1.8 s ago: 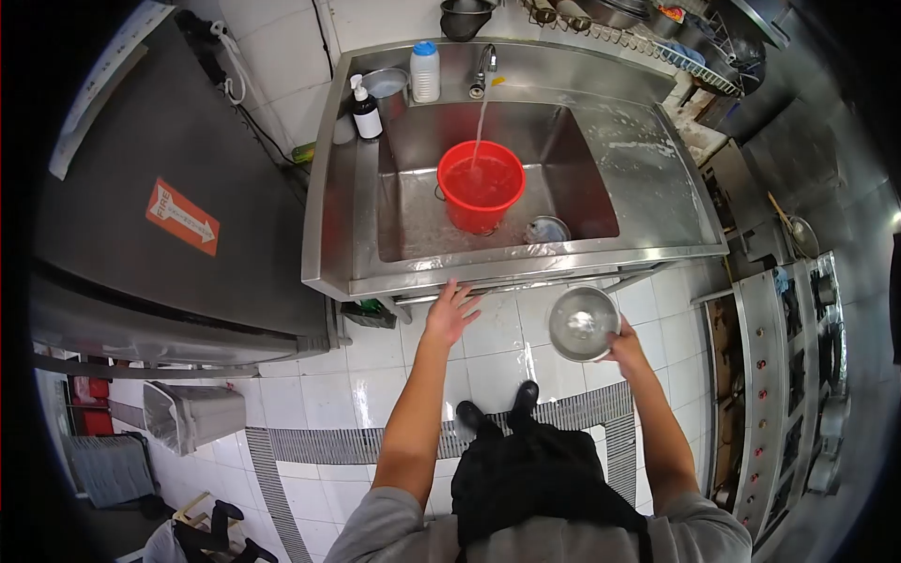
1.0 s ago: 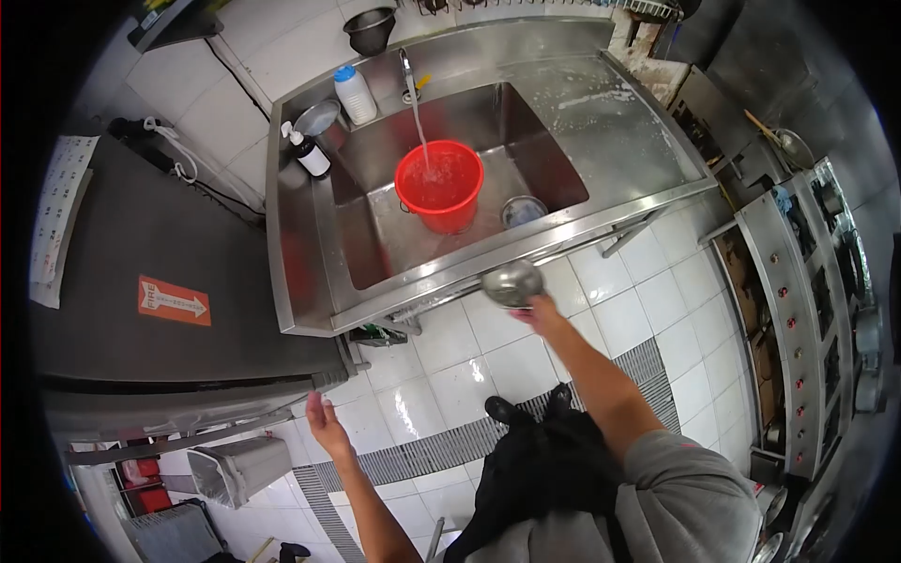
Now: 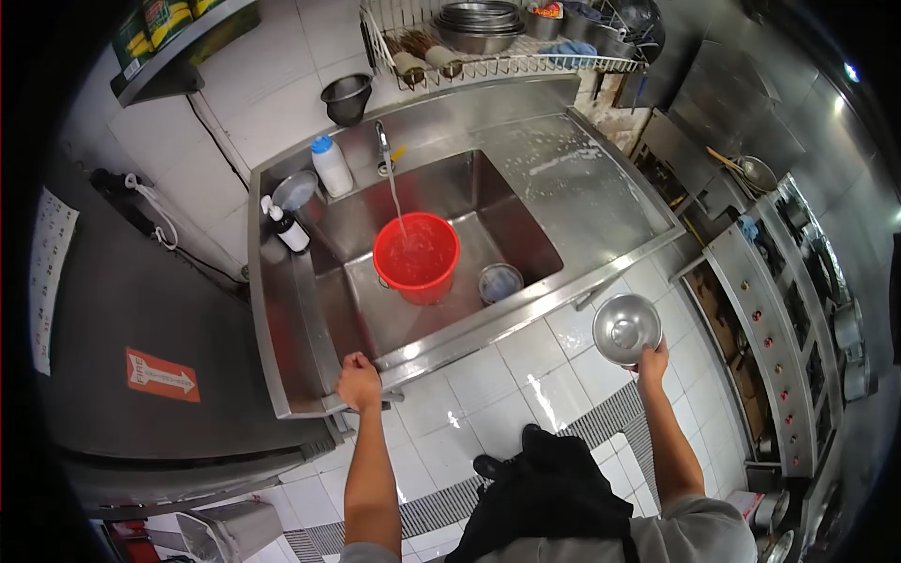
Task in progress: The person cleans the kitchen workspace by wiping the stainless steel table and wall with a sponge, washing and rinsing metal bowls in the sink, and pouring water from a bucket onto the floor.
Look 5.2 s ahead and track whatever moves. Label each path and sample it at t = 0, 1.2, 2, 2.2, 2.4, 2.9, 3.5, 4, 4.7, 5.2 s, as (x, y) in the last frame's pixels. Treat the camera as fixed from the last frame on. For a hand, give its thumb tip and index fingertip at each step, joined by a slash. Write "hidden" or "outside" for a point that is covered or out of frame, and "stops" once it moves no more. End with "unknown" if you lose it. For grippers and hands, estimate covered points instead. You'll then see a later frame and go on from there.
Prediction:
small stainless steel bowl: (626, 329) (425, 155) (420, 219) (417, 257) (409, 265) (532, 228) (674, 329) (673, 262) (713, 309) (691, 268)
left hand: (360, 357)/(358, 359) (358, 353)/(356, 361) (359, 349)/(354, 364) (358, 351)/(351, 367) (356, 354)/(353, 366) (359, 354)/(353, 361) (483, 347)/(478, 324) (613, 282)/(605, 254) (616, 276)/(618, 247) (618, 275)/(617, 245)
right hand: (639, 344)/(650, 321) (445, 156)/(442, 161) (433, 238)/(419, 214) (426, 255)/(420, 239) (424, 263)/(420, 255) (556, 234)/(552, 226) (692, 341)/(685, 324) (684, 277)/(686, 264) (724, 315)/(720, 304) (695, 285)/(697, 262)

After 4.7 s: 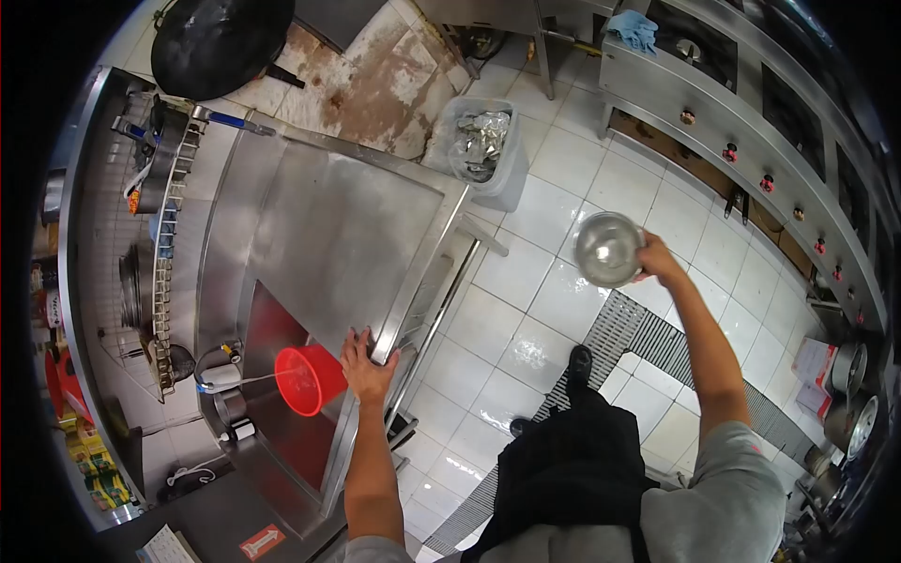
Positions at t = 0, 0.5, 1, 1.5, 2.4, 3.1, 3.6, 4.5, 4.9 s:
small stainless steel bowl: (610, 249) (525, 221) (376, 266) (273, 380) (302, 421) (263, 355) (300, 350) (301, 383) (306, 374)
left hand: (394, 355)/(367, 331) (393, 355)/(363, 332) (390, 355)/(360, 331) (325, 449)/(324, 450) (317, 452)/(320, 456) (320, 452)/(321, 454) (315, 452)/(314, 451) stops
right hand: (634, 253)/(624, 225) (550, 239)/(531, 203) (408, 275)/(377, 234) (288, 380)/(274, 378) (296, 413)/(294, 404) (273, 366)/(272, 357) (304, 355)/(309, 349) (298, 377)/(297, 364) (296, 359)/(293, 365)

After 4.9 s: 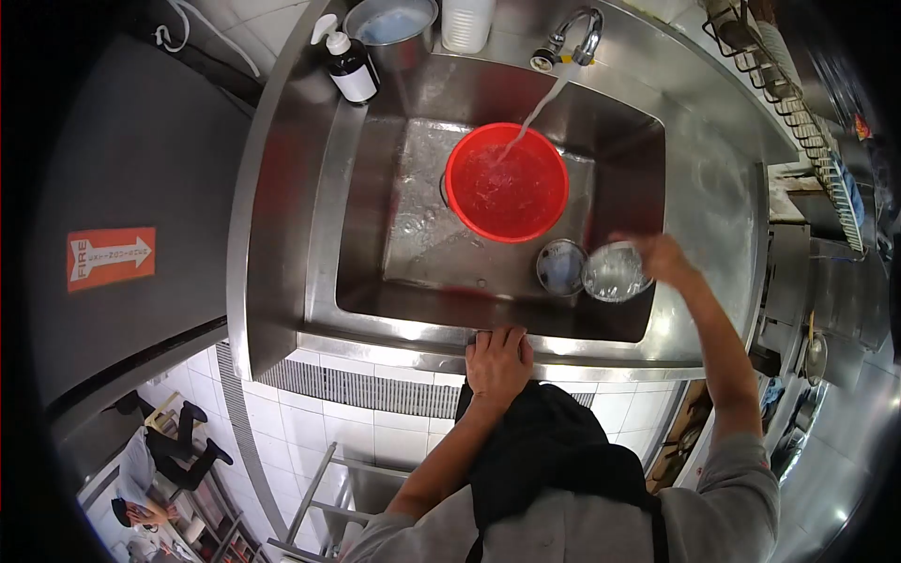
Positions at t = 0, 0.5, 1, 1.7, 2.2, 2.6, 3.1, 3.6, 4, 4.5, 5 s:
small stainless steel bowl: (618, 270) (492, 229) (514, 180) (523, 154) (677, 265) (751, 403) (750, 414) (771, 335) (758, 342) (717, 325) (718, 328)
left hand: (523, 339)/(521, 330) (518, 337)/(502, 314) (520, 336)/(512, 318) (520, 335)/(514, 317) (527, 344)/(520, 332) (706, 391)/(714, 381) (740, 367)/(739, 359) (733, 272)/(731, 245) (575, 233)/(549, 215) (508, 212)/(496, 201) (509, 218)/(502, 202)
right hand: (640, 256)/(616, 237) (540, 237)/(507, 207) (522, 173)/(532, 163) (538, 167)/(538, 156) (694, 294)/(690, 259) (754, 421)/(757, 399) (752, 430)/(754, 414) (771, 356)/(788, 344) (754, 362)/(774, 356) (713, 346)/(731, 349) (702, 348)/(725, 355)

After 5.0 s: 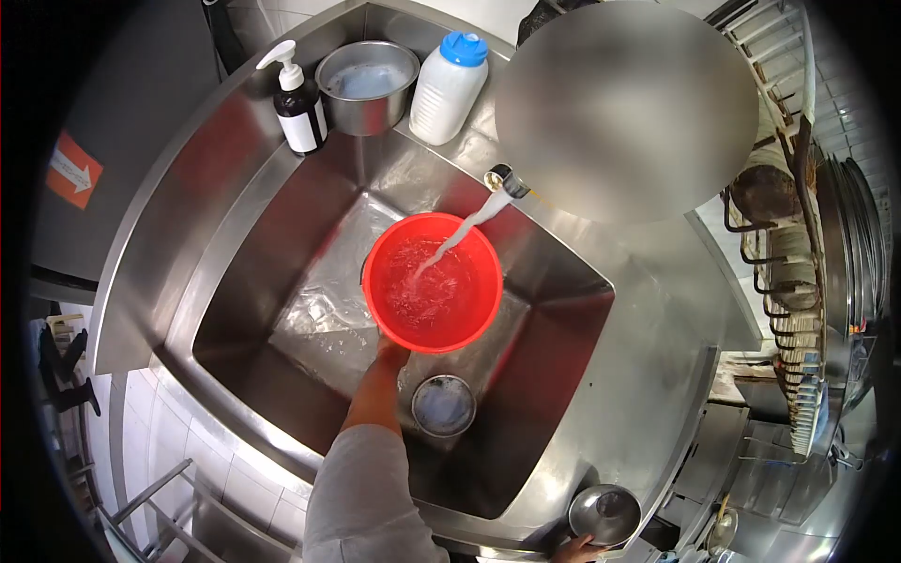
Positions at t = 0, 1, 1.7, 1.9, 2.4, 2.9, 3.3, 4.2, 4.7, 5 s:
small stainless steel bowl: (604, 515) (603, 515) (603, 514) (603, 513) (525, 367) (426, 301) (509, 385) outside (715, 439) (681, 478)
round metal drain strainer: hidden (378, 363) (312, 321) (307, 324) (297, 332) stops
left hand: (412, 336)/(412, 317) (395, 356)/(393, 350) (326, 336)/(322, 330) (300, 345)/(302, 326) (267, 410)/(268, 397) (280, 436)/(282, 431) (307, 451)/(305, 437) (630, 556)/(636, 540) stops
right hand: (578, 532)/(605, 541) (589, 535)/(603, 538) (594, 533)/(608, 536) (594, 533)/(608, 536) (545, 406)/(558, 374) (435, 312)/(442, 295) (535, 413)/(541, 360) outside (705, 451)/(722, 440) (679, 493)/(683, 481)

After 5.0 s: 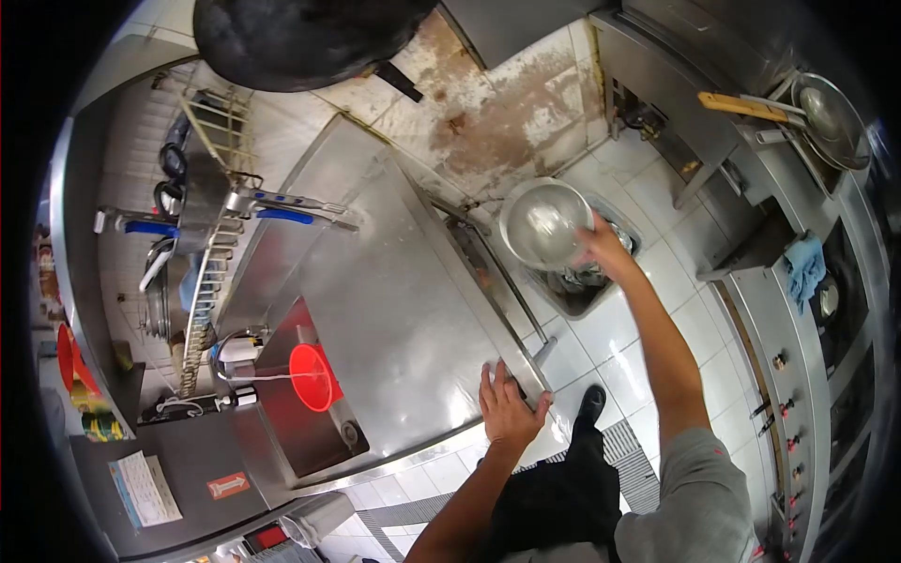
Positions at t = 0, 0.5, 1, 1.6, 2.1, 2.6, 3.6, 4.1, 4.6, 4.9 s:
small stainless steel bowl: (546, 224) (569, 329) (436, 350) (294, 374) (302, 393) (341, 361) (527, 85) (632, 163) (577, 96) (621, 112)
left hand: (547, 394)/(514, 381) (548, 395)/(512, 383) (360, 468)/(344, 464) (323, 465)/(324, 466) (324, 465)/(325, 466) (371, 453)/(361, 445) (443, 276)/(436, 259) unknown
right hand: (576, 234)/(577, 209) (590, 325)/(587, 298) (480, 378)/(456, 338) (307, 380)/(292, 373) (308, 390)/(307, 378) (354, 362)/(355, 331) (539, 89)/(544, 80) (650, 163)/(647, 154) (598, 106)/(596, 89) (648, 125)/(638, 108)

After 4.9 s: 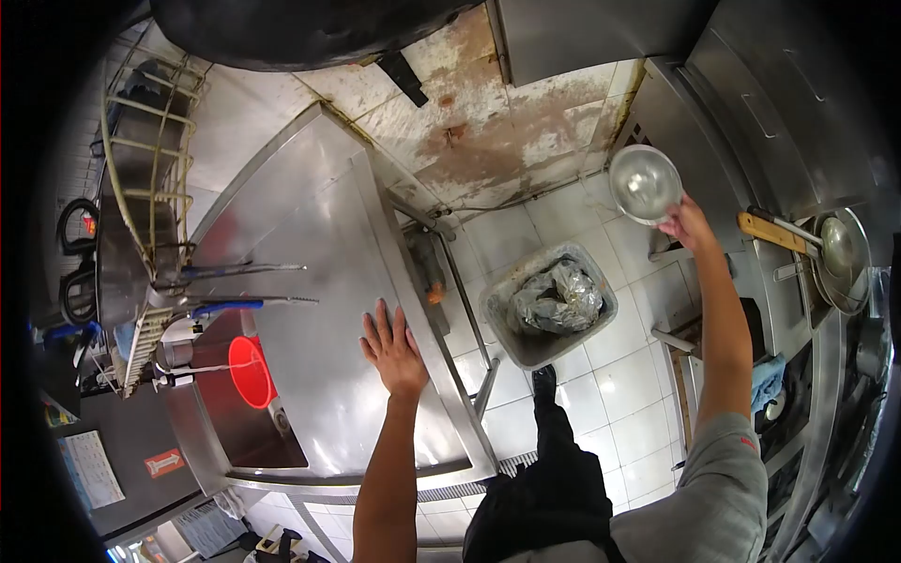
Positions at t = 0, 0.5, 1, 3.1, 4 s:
small stainless steel bowl: (645, 184) (489, 267) (589, 316) (232, 409) (579, 549)
left hand: (407, 333)/(398, 309) (423, 380)/(418, 354) (377, 558)/(367, 556) outside/(348, 559) (380, 561)/(376, 555)
right hand: (669, 211)/(664, 186) (524, 271)/(518, 237) (608, 341)/(609, 330) (240, 416)/(238, 399) outside/(599, 550)

